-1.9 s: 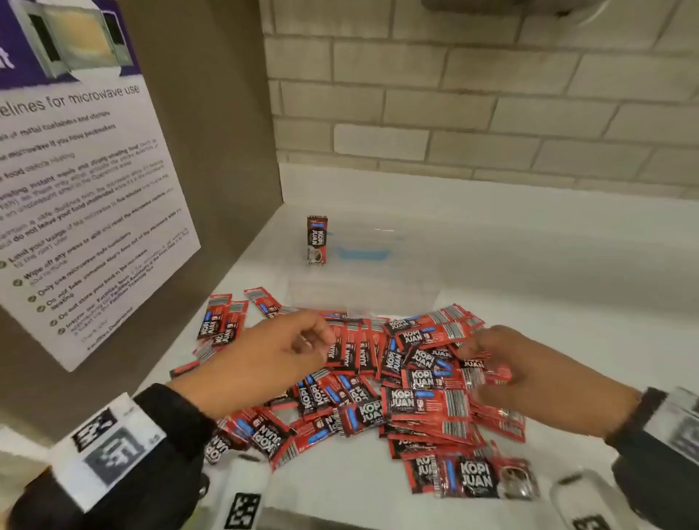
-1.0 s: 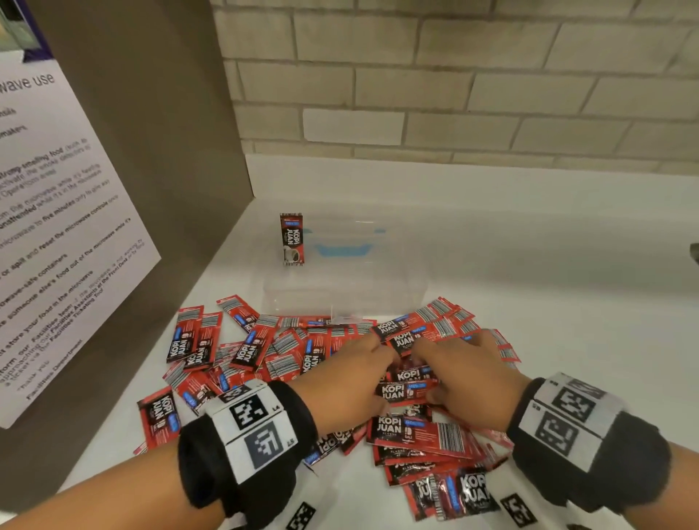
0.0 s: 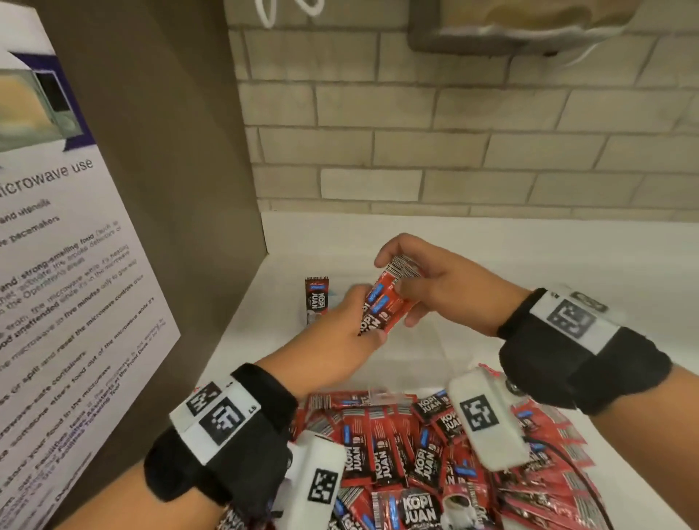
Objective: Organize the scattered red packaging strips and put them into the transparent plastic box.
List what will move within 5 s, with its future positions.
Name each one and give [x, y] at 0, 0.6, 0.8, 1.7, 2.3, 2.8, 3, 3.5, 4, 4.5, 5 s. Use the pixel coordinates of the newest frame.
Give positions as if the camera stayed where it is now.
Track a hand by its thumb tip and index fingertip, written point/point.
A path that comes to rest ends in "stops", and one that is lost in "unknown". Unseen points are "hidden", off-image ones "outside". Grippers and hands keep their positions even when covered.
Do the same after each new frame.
bunch of red coffee sachets: [388, 297] [431, 300] [434, 306] [433, 302] [452, 306] [452, 306] [452, 306] [452, 306] [452, 306] [452, 306] hidden
bunch of red coffee sachets: [465, 405] [465, 405] [465, 405] [465, 405] [465, 405] [473, 401] [469, 409] [473, 419] [489, 408] [420, 346] [438, 314]
left hand: [388, 325]/[388, 290] [410, 332]/[410, 306] [419, 342]/[436, 337] [418, 339]/[423, 323] [437, 385]/[450, 377] [467, 431]/[475, 398] [453, 441]/[462, 412] [452, 450]/[474, 423] [467, 377]/[472, 360] [425, 355]/[429, 329] [391, 303]/[398, 285]
right hand: [395, 282]/[377, 266] [433, 286]/[419, 289] [431, 295]/[420, 295] [435, 295]/[401, 272] [486, 373]/[483, 347] [474, 403]/[480, 344] [474, 406]/[477, 368] [487, 409]/[490, 394] [497, 389]/[490, 369] [437, 330]/[413, 323] [441, 300]/[424, 282]

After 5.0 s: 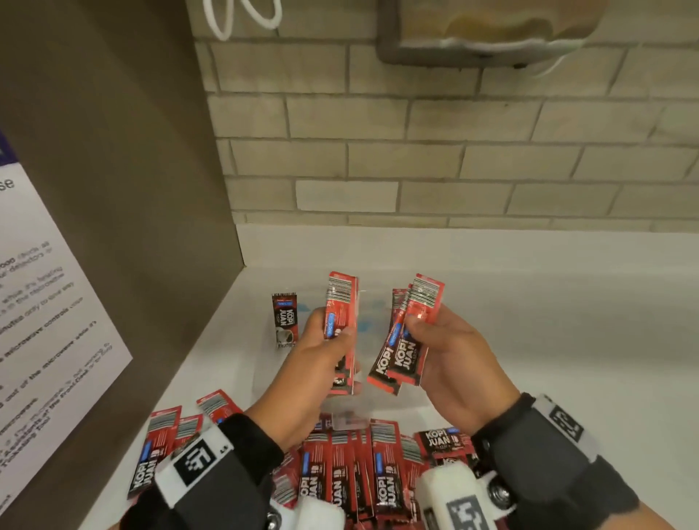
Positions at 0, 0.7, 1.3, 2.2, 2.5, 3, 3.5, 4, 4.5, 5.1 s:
bunch of red coffee sachets: [400, 334] [380, 297] [377, 304] [405, 322] [408, 334] [406, 322] stops
left hand: [351, 323]/[358, 304] [386, 358]/[384, 271] [389, 337]/[384, 287] [385, 337]/[372, 294] [399, 359]/[416, 347] [404, 361]/[416, 342] [412, 359]/[422, 325] [394, 361]/[405, 329] [333, 408]/[352, 394] [406, 501]/[425, 470]
right hand: [403, 320]/[388, 300] [367, 313]/[362, 279] [382, 291]/[350, 243] [415, 299]/[395, 301] [409, 315]/[393, 318] [404, 324]/[423, 264] [401, 331]/[400, 294] [401, 325]/[419, 286] [462, 383]/[461, 379] outside/[449, 425]

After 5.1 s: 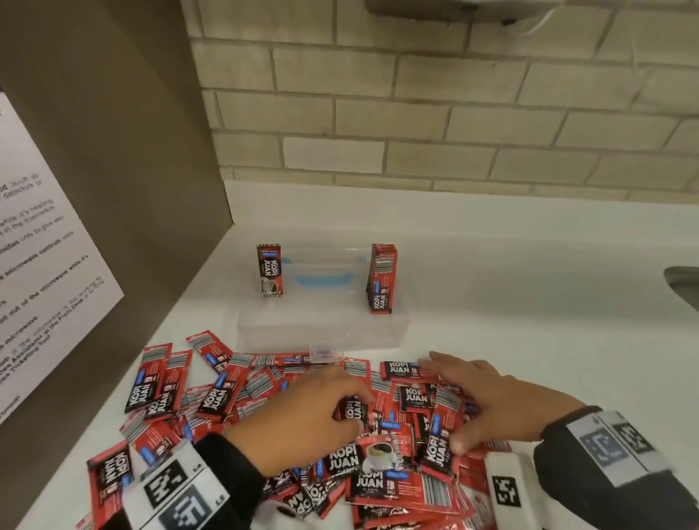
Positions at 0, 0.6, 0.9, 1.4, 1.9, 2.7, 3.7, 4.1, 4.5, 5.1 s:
bunch of red coffee sachets: [440, 426] [423, 389] [424, 355] [379, 330] [369, 312] [391, 274] [389, 285] [389, 282] [388, 287] [405, 287]
left hand: [368, 416]/[386, 393] [390, 381]/[401, 363] [436, 376]/[427, 333] [371, 336]/[382, 321] [370, 320]/[379, 306] [370, 303]/[381, 277] [377, 314]/[391, 289] [376, 313]/[393, 280] [373, 309]/[384, 286] [392, 399]/[408, 369]
right hand: [443, 459]/[413, 361] [420, 403]/[424, 376] [412, 381]/[419, 351] [403, 340]/[397, 300] [394, 307]/[373, 294] [400, 264]/[389, 253] [379, 294]/[377, 267] [389, 277]/[378, 264] [388, 279]/[388, 261] [448, 443]/[440, 363]

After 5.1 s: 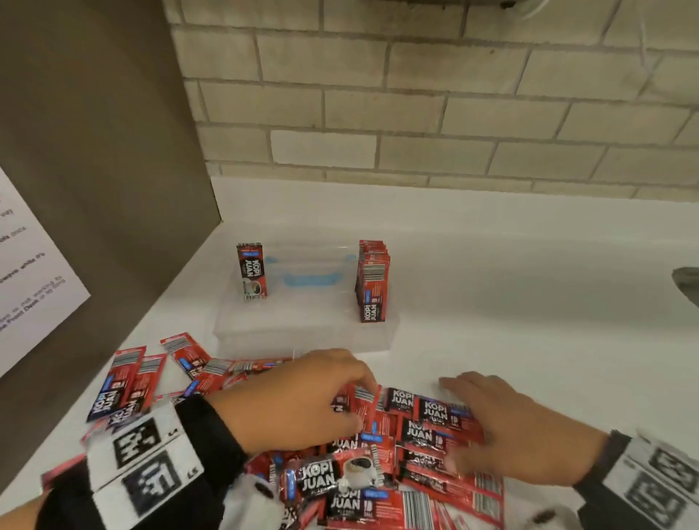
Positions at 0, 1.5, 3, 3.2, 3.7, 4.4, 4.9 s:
bunch of red coffee sachets: [428, 421] [380, 332] [375, 264] [371, 266] [388, 249] [374, 287] [376, 298]
left hand: [372, 412]/[391, 379] [390, 335]/[401, 311] [379, 283]/[368, 256] [372, 290]/[356, 278] [360, 272]/[363, 242] [347, 290]/[345, 250] [368, 320]/[381, 293]
right hand: [432, 461]/[429, 370] [376, 367]/[366, 305] [382, 251]/[380, 234] [375, 257]/[371, 240] [380, 237]/[387, 215] [382, 274]/[366, 260] [380, 291]/[365, 262]

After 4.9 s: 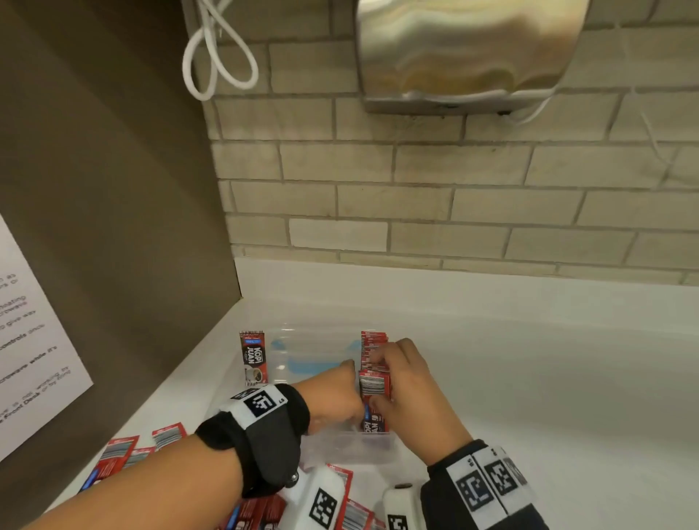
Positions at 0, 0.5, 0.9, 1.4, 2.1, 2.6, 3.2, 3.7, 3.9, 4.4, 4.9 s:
bunch of red coffee sachets: [375, 399] [380, 398] [377, 397] [376, 397] [357, 413] stops
bunch of red coffee sachets: hidden hidden hidden hidden outside outside outside [369, 513] [359, 463] [361, 466] [358, 428]
left hand: [363, 425]/[381, 392] [366, 424]/[393, 384] [368, 426]/[389, 384] [376, 413]/[390, 375] [306, 510]/[347, 468] outside outside [336, 526]/[372, 493] [327, 490]/[359, 448] [327, 471]/[363, 442] [344, 464]/[349, 419]
right hand: [378, 391]/[363, 359] [367, 420]/[393, 353] [371, 401]/[368, 374] [377, 409]/[381, 365] outside/[410, 526] outside outside outside outside/[395, 518] [388, 478]/[347, 433] [380, 427]/[367, 394]

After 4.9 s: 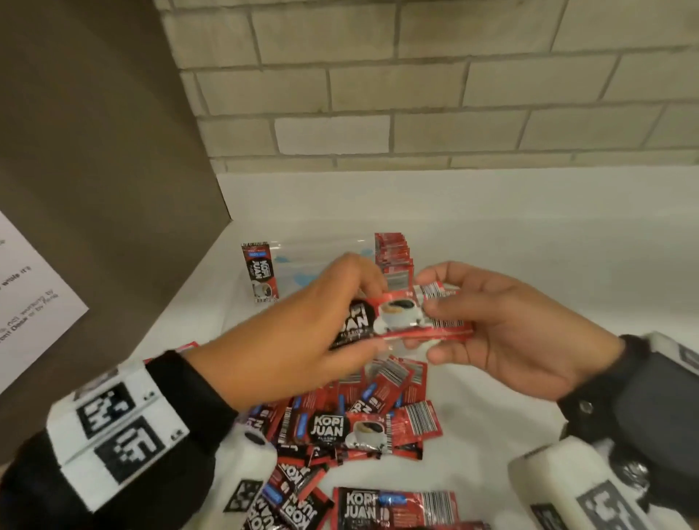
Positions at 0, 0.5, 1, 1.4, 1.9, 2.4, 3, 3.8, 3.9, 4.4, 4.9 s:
bunch of red coffee sachets: [402, 315] [402, 280] [388, 256] [395, 305] [391, 302] [400, 306] stops
bunch of red coffee sachets: [391, 421] [391, 421] [391, 421] [391, 421] [391, 421] [391, 421] [391, 421] [398, 414] [399, 413] [410, 406] [408, 345]
left hand: [394, 348]/[395, 304] [395, 308]/[373, 279] [379, 302]/[376, 247] [336, 305]/[352, 263] [379, 317]/[395, 296] [397, 320]/[416, 298] [388, 319]/[372, 259] [406, 471]/[401, 404] [403, 467]/[400, 411] [402, 455]/[412, 421] [417, 391]/[419, 321]
right hand: [431, 308]/[407, 281] [418, 274]/[408, 248] [400, 253]/[373, 230] [410, 294]/[372, 289] [417, 307]/[370, 259] [406, 315]/[432, 244] [411, 329]/[435, 261] [456, 447]/[447, 426] [446, 449]/[449, 446] [431, 430]/[416, 422] [414, 351]/[400, 292]

